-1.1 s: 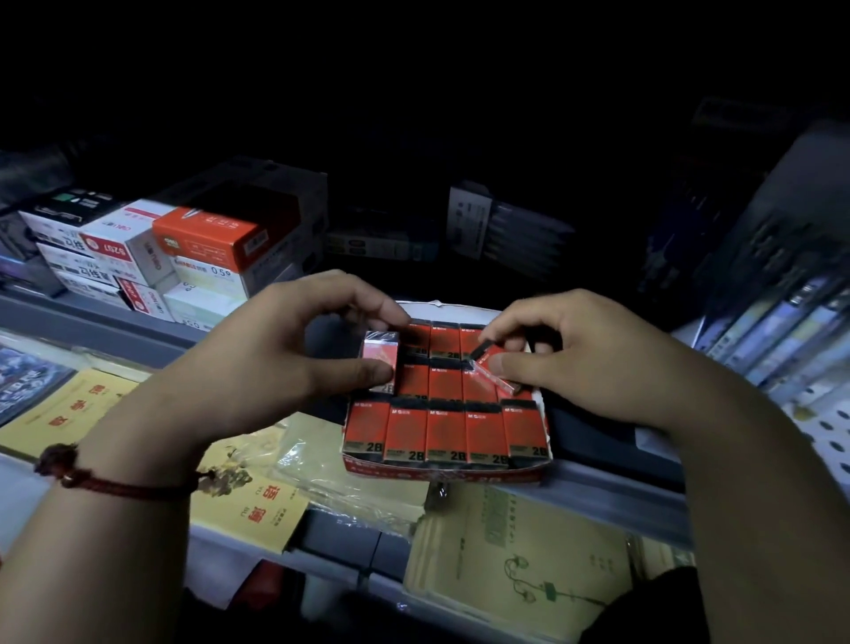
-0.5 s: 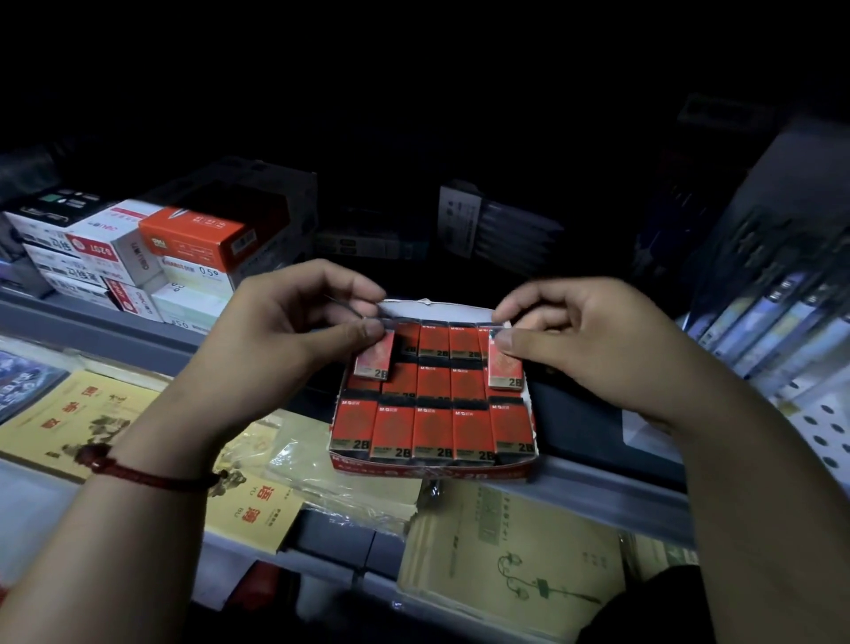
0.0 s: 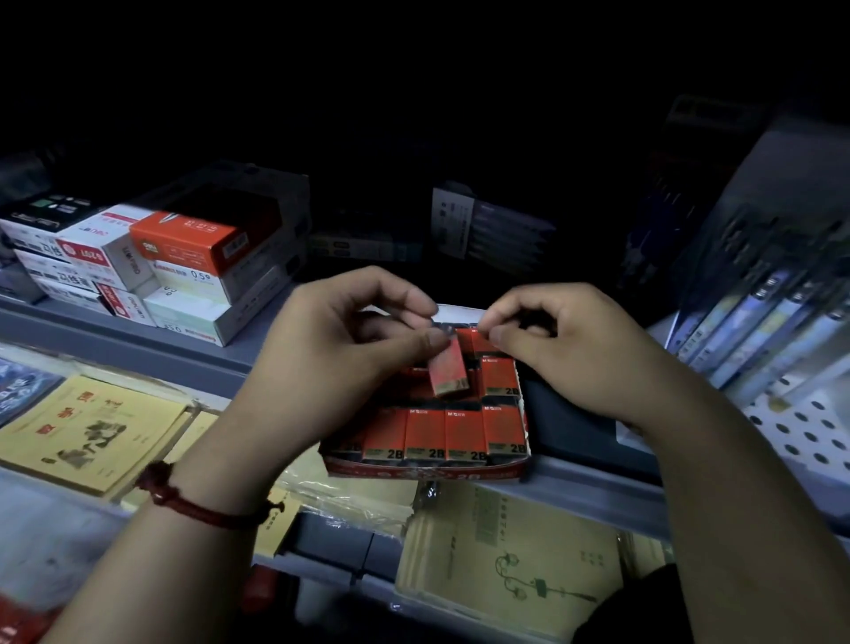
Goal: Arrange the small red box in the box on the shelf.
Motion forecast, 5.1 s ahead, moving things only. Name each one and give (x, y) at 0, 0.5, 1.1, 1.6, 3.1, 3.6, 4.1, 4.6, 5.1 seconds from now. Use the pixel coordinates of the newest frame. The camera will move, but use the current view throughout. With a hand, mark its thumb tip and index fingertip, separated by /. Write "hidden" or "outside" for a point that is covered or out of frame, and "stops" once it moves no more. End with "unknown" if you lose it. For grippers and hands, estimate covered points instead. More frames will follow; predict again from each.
small red 2B eraser box: (448, 365) (459, 380) (459, 349) (459, 349) (459, 349) (459, 349) (459, 349) hidden hidden
open red display box of erasers: (429, 402) (429, 402) (431, 397) (430, 358) (429, 355) (430, 353) (431, 352) (440, 343) (438, 345)
left hand: (438, 343)/(426, 319) (448, 356)/(456, 342) (455, 503)/(450, 363) (453, 437)/(446, 335) (381, 417)/(385, 349) (380, 412)/(382, 346) (377, 409)/(389, 349) (388, 390)/(401, 333) (395, 398)/(394, 314)
right hand: (490, 331)/(482, 337) (489, 328)/(467, 341) (476, 490)/(458, 368) (464, 431)/(460, 338) (458, 435)/(455, 327) (461, 432)/(454, 327) (453, 430)/(459, 325) (462, 418)/(471, 317) (454, 414)/(473, 316)

